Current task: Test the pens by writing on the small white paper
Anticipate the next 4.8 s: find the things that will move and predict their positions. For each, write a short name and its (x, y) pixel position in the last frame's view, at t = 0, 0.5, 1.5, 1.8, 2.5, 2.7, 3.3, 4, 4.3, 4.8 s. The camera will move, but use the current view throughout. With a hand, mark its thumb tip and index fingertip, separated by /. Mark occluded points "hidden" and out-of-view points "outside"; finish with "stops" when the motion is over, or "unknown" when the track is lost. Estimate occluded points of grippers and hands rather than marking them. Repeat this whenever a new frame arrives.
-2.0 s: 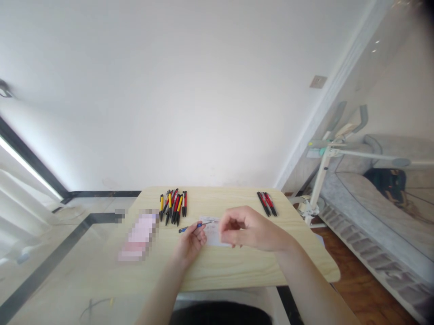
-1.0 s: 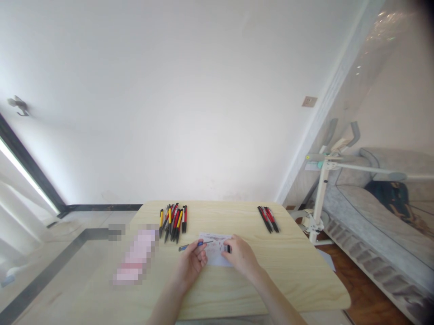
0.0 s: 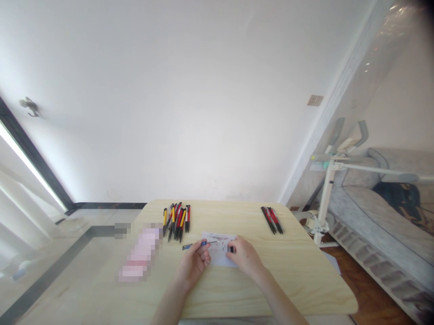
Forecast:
right hand: (230, 253)/(228, 253) (228, 255)/(225, 250) (230, 250)/(228, 248) (238, 249)/(237, 248) (240, 252)/(237, 253) stops

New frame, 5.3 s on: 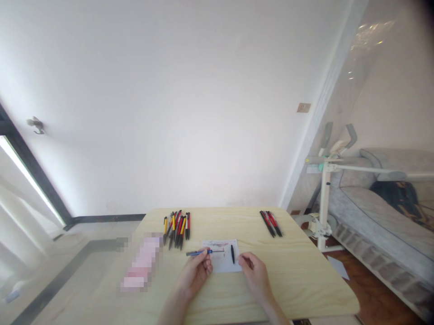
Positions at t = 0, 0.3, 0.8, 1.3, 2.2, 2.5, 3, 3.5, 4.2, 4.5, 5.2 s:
right hand: (240, 257)/(238, 262) (240, 257)/(238, 261) (239, 256)/(238, 262) (241, 254)/(238, 258) (234, 250)/(230, 250) (233, 250)/(230, 250) (233, 250)/(228, 250) (234, 250)/(230, 253) (233, 249)/(230, 252) (233, 250)/(229, 251) (230, 251)/(227, 250)

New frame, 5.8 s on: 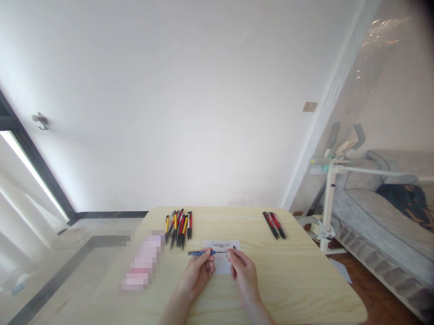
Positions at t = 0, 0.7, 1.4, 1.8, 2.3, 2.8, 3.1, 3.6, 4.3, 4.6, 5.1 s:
right hand: (231, 253)/(227, 251) (229, 253)/(225, 251) (228, 253)/(224, 253) (227, 254)/(225, 256) (225, 255)/(222, 255) (225, 255)/(222, 255) (224, 256)/(222, 255) (223, 257)/(221, 255) (230, 261)/(231, 265) (246, 252)/(246, 261) (243, 255)/(238, 256)

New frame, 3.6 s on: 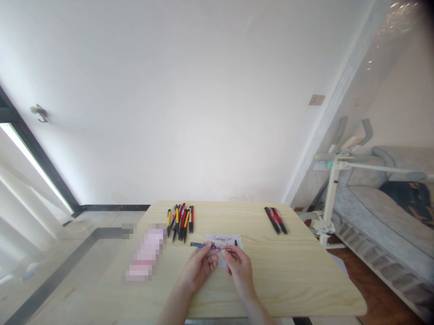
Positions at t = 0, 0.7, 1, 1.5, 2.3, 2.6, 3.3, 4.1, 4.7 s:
right hand: (225, 251)/(223, 249) (232, 255)/(232, 259) (247, 246)/(247, 256) (245, 250)/(239, 250) (240, 254)/(238, 259) (237, 254)/(238, 258) stops

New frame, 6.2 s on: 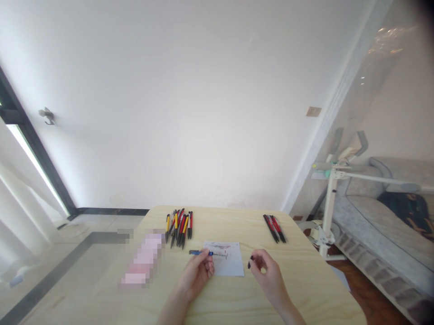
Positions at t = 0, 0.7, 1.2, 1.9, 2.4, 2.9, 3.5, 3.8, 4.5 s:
black pen grip section: (250, 262) (243, 256) (237, 257) (236, 259) (235, 259) (235, 258) (233, 259) (232, 259) (229, 259)
right hand: (252, 261)/(252, 261) (251, 258)/(250, 256) (244, 259)/(244, 256) (243, 261)/(242, 257) (242, 261)/(243, 257) (242, 261)/(242, 257) (238, 263)/(239, 259) (238, 264)/(239, 261) (235, 262)/(236, 260)

